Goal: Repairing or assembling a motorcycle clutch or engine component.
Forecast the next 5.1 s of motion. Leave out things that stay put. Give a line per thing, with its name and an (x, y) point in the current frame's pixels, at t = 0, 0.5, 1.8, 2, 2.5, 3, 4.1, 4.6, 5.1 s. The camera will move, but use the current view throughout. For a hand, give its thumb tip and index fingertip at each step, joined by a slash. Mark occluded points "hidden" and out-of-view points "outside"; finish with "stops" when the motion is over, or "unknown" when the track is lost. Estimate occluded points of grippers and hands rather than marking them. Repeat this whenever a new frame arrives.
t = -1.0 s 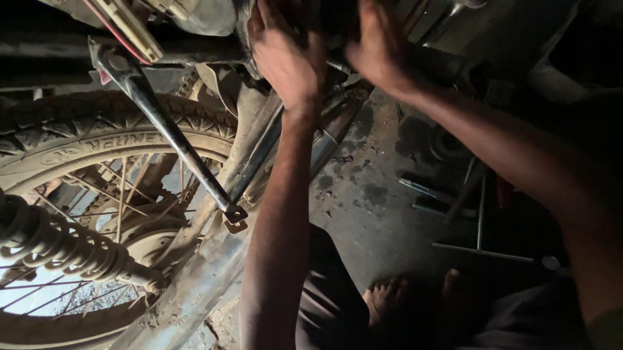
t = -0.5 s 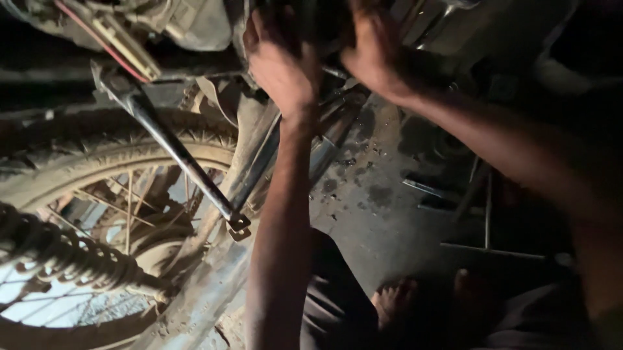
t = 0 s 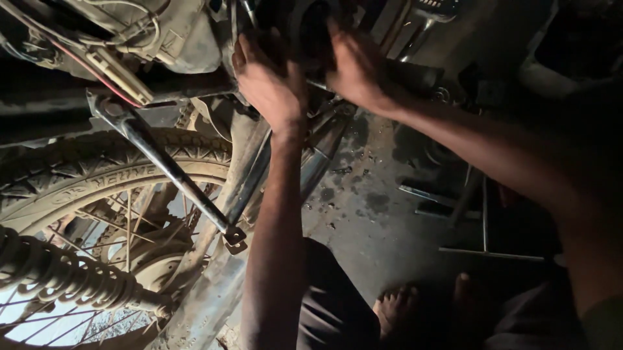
dark round clutch housing: (313, 31) (313, 30) (310, 31) (311, 31) (314, 32) (309, 28) (299, 35) hidden hidden
left hand: (290, 58)/(242, 31) (288, 60)/(246, 33) (279, 44)/(256, 35) (279, 42)/(252, 28) (286, 60)/(244, 30) (285, 53)/(246, 30) (256, 62)/(220, 41) (260, 81)/(240, 70) (258, 70)/(230, 55)
right hand: (332, 68)/(330, 23) (340, 73)/(331, 34) (327, 71)/(326, 23) (330, 71)/(326, 29) (333, 72)/(329, 34) (333, 54)/(325, 40) (330, 49)/(316, 16) unknown

